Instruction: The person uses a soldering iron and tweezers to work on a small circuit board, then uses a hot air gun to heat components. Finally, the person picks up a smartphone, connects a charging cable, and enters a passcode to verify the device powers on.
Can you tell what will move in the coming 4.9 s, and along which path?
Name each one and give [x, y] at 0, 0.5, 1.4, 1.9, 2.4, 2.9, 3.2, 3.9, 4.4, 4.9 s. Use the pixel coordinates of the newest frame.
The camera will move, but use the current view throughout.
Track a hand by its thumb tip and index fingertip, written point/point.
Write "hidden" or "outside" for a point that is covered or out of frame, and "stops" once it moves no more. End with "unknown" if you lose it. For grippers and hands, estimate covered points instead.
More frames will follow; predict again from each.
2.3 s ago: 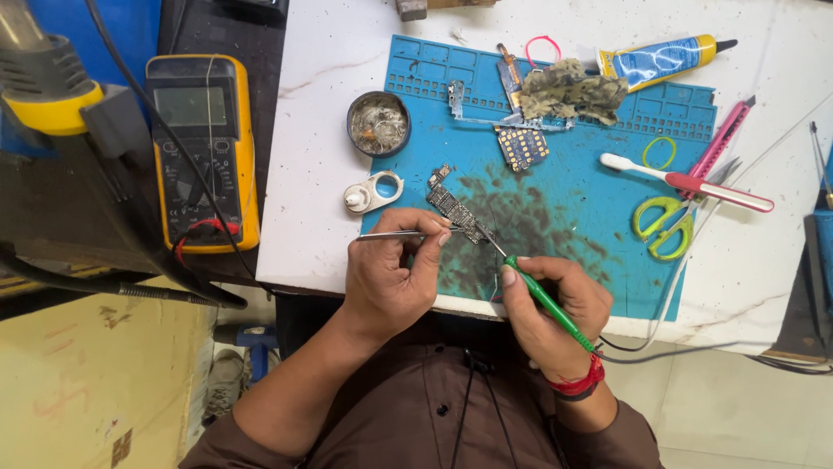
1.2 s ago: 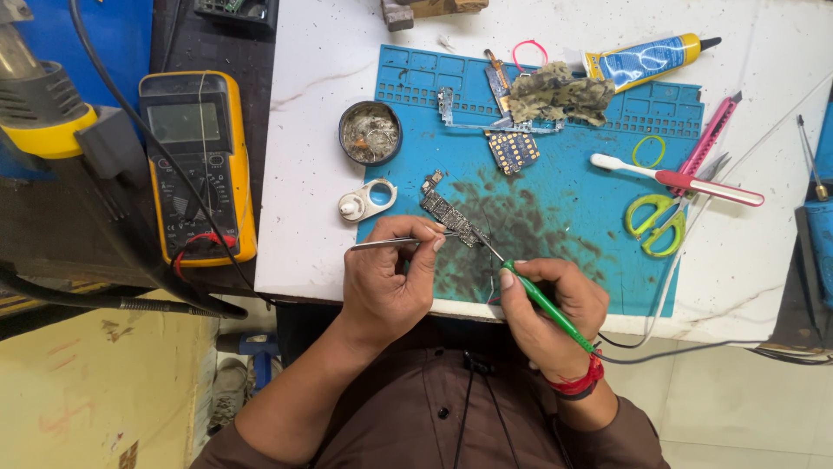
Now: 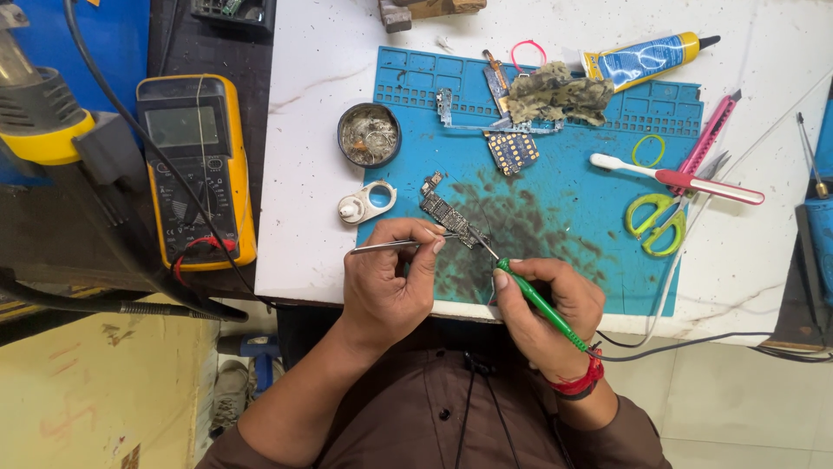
green soldering iron: [532, 296] [542, 290] [510, 288] [503, 255] [557, 291] [540, 291] stops
metal tweezers: [401, 244] [401, 242] [379, 238] [374, 243] [387, 241] stops
small narrow dark circuit board: [446, 214] [446, 214] [468, 220] [459, 220] [464, 214] stops
left hand: [437, 238]/[427, 236] [436, 238]/[425, 236] [416, 230]/[402, 225] [414, 237]/[399, 229] [429, 233]/[417, 229] stops
right hand: [504, 271]/[517, 265] [511, 267]/[519, 249] [477, 261]/[481, 236] [478, 243]/[483, 202] [529, 262]/[536, 242] [509, 269]/[522, 264] stops

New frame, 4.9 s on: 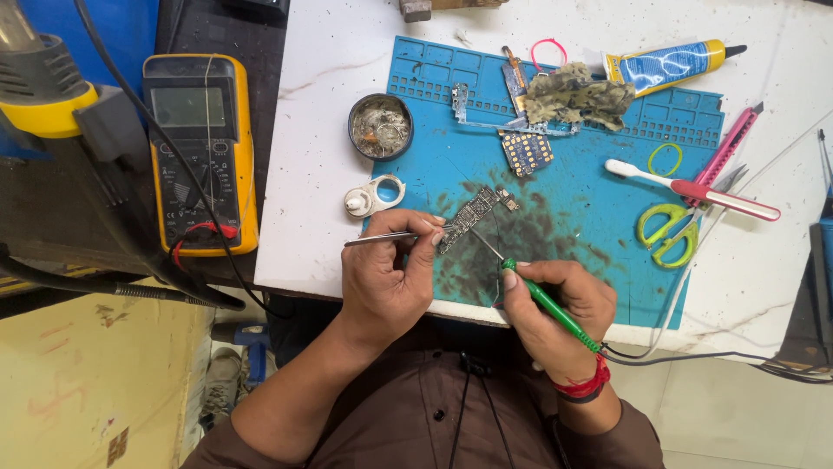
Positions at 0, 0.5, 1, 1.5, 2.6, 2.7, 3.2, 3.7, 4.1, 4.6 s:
green soldering iron: [541, 294] [540, 293] [561, 287] [557, 198] [670, 215] [671, 228] [663, 260] [669, 268] [617, 254] [554, 262]
metal tweezers: [392, 236] [391, 236] [394, 233] [406, 245] [398, 239] [403, 234] [439, 252] [428, 181] [397, 226] [360, 248]
small narrow dark circuit board: [470, 214] [470, 214] [470, 214] [470, 214] [470, 214] [470, 214] [465, 212] [468, 178] stops
dark blue phone motherboard: [525, 141] [525, 141] [525, 141] [519, 143] [566, 146] [564, 160] [563, 205] [563, 223] [505, 235] [482, 242]
left hand: [436, 230]/[425, 225] [434, 230]/[425, 224] [432, 229]/[419, 223] [448, 250]/[433, 240] [431, 250]/[430, 242] [427, 247]/[427, 248] [455, 258]/[434, 251] [444, 187]/[429, 188] [445, 231]/[434, 226] [370, 251]/[387, 243]
right hand: [512, 272]/[524, 268] [514, 269]/[526, 264] [533, 259]/[537, 241] [509, 183]/[553, 145] [637, 175]/[653, 167] [634, 191]/[650, 180] [633, 228]/[646, 218] [633, 237]/[643, 227] [598, 223]/[604, 207] [518, 260]/[535, 221]

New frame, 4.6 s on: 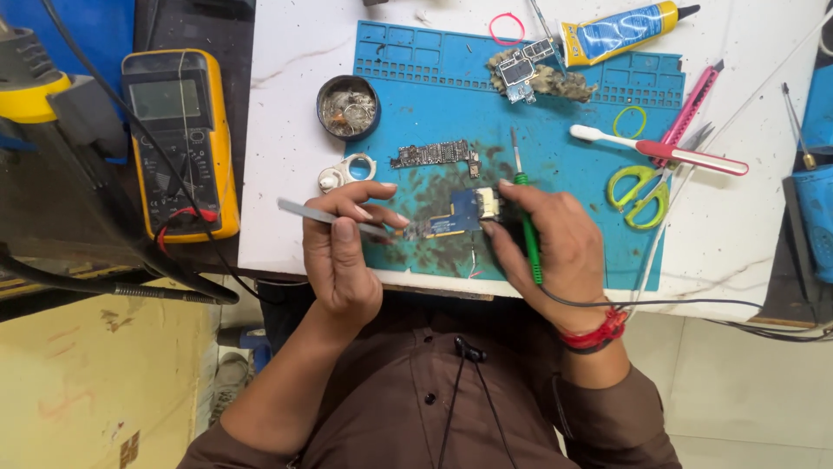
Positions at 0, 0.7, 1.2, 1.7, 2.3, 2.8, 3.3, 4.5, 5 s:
green soldering iron: [527, 224] [521, 226] [535, 191] [518, 212] hidden hidden hidden hidden hidden
metal tweezers: [333, 219] [338, 254] [359, 208] [362, 212] [367, 218] [383, 216] [414, 211] [504, 336] [442, 295]
dark blue phone motherboard: [461, 215] [458, 216] [484, 194] [486, 191] [485, 175] stops
black and yellow hot air gun: [29, 100] [29, 100] [29, 100] [29, 100] [29, 100] [29, 100] [29, 100] outside [478, 215]
left hand: [343, 220]/[360, 214] [371, 239]/[352, 208] [394, 213]/[389, 194] [399, 211]/[393, 200] [392, 222]/[393, 210] [400, 217]/[404, 210] [433, 208]/[431, 177] [88, 182]/[21, 176] [403, 349]/[384, 332]
right hand: [493, 226]/[505, 184] [475, 224]/[510, 186] [500, 178]/[525, 149] [482, 216]/[496, 172] outside outside outside/[832, 227] [467, 297]/[467, 286] [422, 272]/[408, 257]

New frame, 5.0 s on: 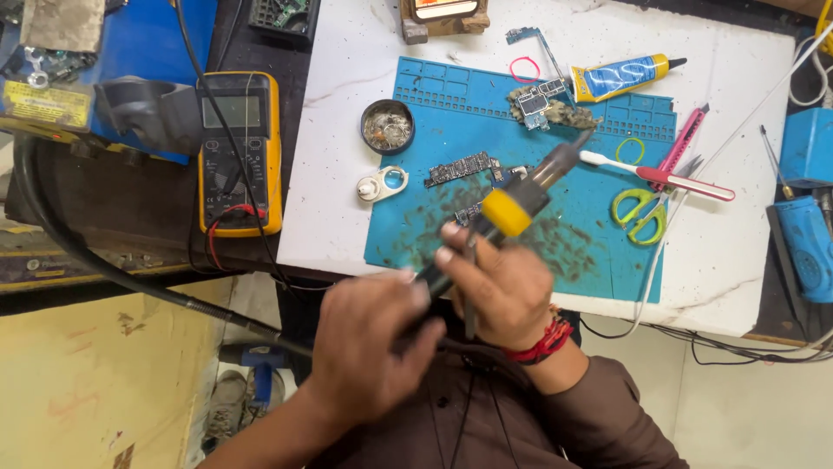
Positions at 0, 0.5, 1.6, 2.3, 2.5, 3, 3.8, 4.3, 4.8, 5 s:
metal tweezers: [469, 287] [441, 318] [548, 207] [534, 210] [541, 217] [530, 260] [526, 258] [546, 262] [532, 281] [525, 282]
black and yellow hot air gun: [505, 214] [421, 201] [389, 188] [438, 137] [435, 137] stops
left hand: [431, 336]/[420, 313] [348, 319]/[319, 215] [398, 144]/[373, 164] [457, 54]/[432, 89] [447, 56]/[425, 88] [451, 56]/[426, 92] [452, 53]/[427, 92] [450, 53]/[428, 84] stops
right hand: [449, 268]/[442, 250] [409, 294]/[418, 283] [524, 183]/[540, 147] [501, 209]/[520, 174] [516, 207]/[528, 180] [506, 254]/[515, 236] [499, 248]/[508, 229] [520, 249]/[532, 232] [517, 268]/[529, 251] [502, 270]/[524, 248]

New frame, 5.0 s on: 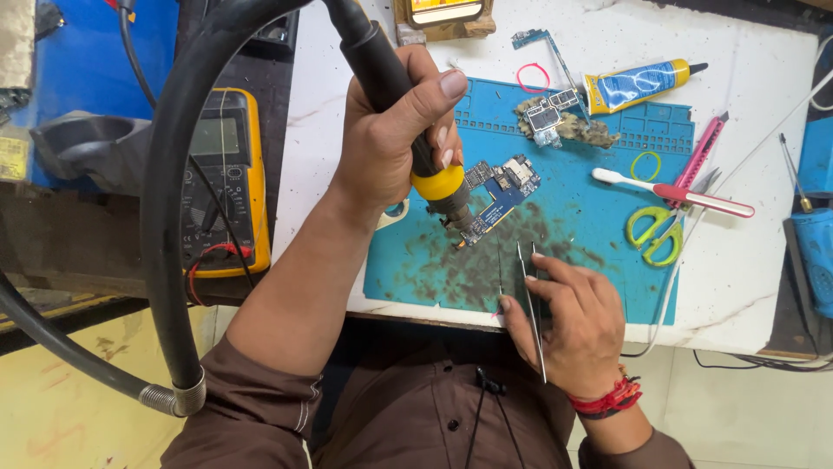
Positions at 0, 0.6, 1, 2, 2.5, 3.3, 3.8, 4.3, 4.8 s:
metal tweezers: [534, 313] [542, 343] [554, 306] [532, 292] [531, 291] [531, 291] [531, 293] [545, 291] [538, 292]
black and yellow hot air gun: [437, 181] [436, 182] [440, 179] [439, 180] [440, 180] [441, 180] [441, 182] [408, 231] [14, 143]
left hand: [456, 83]/[430, 112] [454, 84]/[428, 116] [459, 81]/[432, 113] [458, 82]/[432, 117] [460, 84]/[433, 116] [460, 83]/[434, 116] [461, 86]/[435, 117] [276, 145]/[337, 185] outside
right hand: [508, 298]/[533, 278] [509, 334]/[533, 271] [535, 296]/[554, 273] [500, 273]/[509, 258] [499, 274]/[509, 258] [498, 273]/[508, 257] [498, 275]/[508, 259] [516, 277]/[529, 260] [511, 283]/[520, 266]

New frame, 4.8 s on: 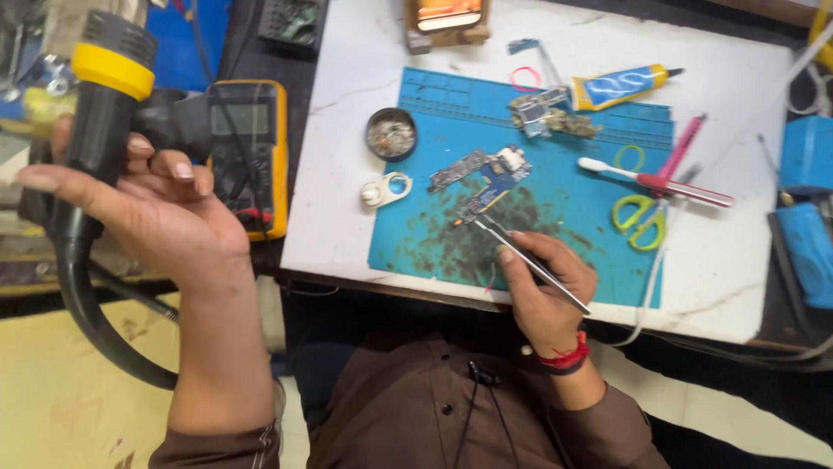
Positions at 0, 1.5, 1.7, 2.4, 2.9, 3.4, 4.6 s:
metal tweezers: [534, 264] [693, 155] stops
dark blue phone motherboard: [496, 186] [496, 186] [496, 186] [496, 186] [501, 167] [498, 155] [498, 155]
black and yellow hot air gun: [112, 72] [156, 97] stops
blue-edged smartphone: hidden hidden [739, 229] [493, 276] [423, 149] [409, 155] [449, 208]
left hand: [41, 194]/[66, 116] [382, 220]/[374, 219] [381, 223]/[373, 219] [396, 202]/[521, 269] [367, 141]/[447, 124] [355, 145]/[427, 121] [410, 193]/[469, 177]
right hand: [507, 251]/[516, 235] outside [758, 258]/[745, 253] [515, 242]/[490, 195] [500, 189]/[514, 158] [492, 188]/[505, 166] [476, 260]/[485, 240]

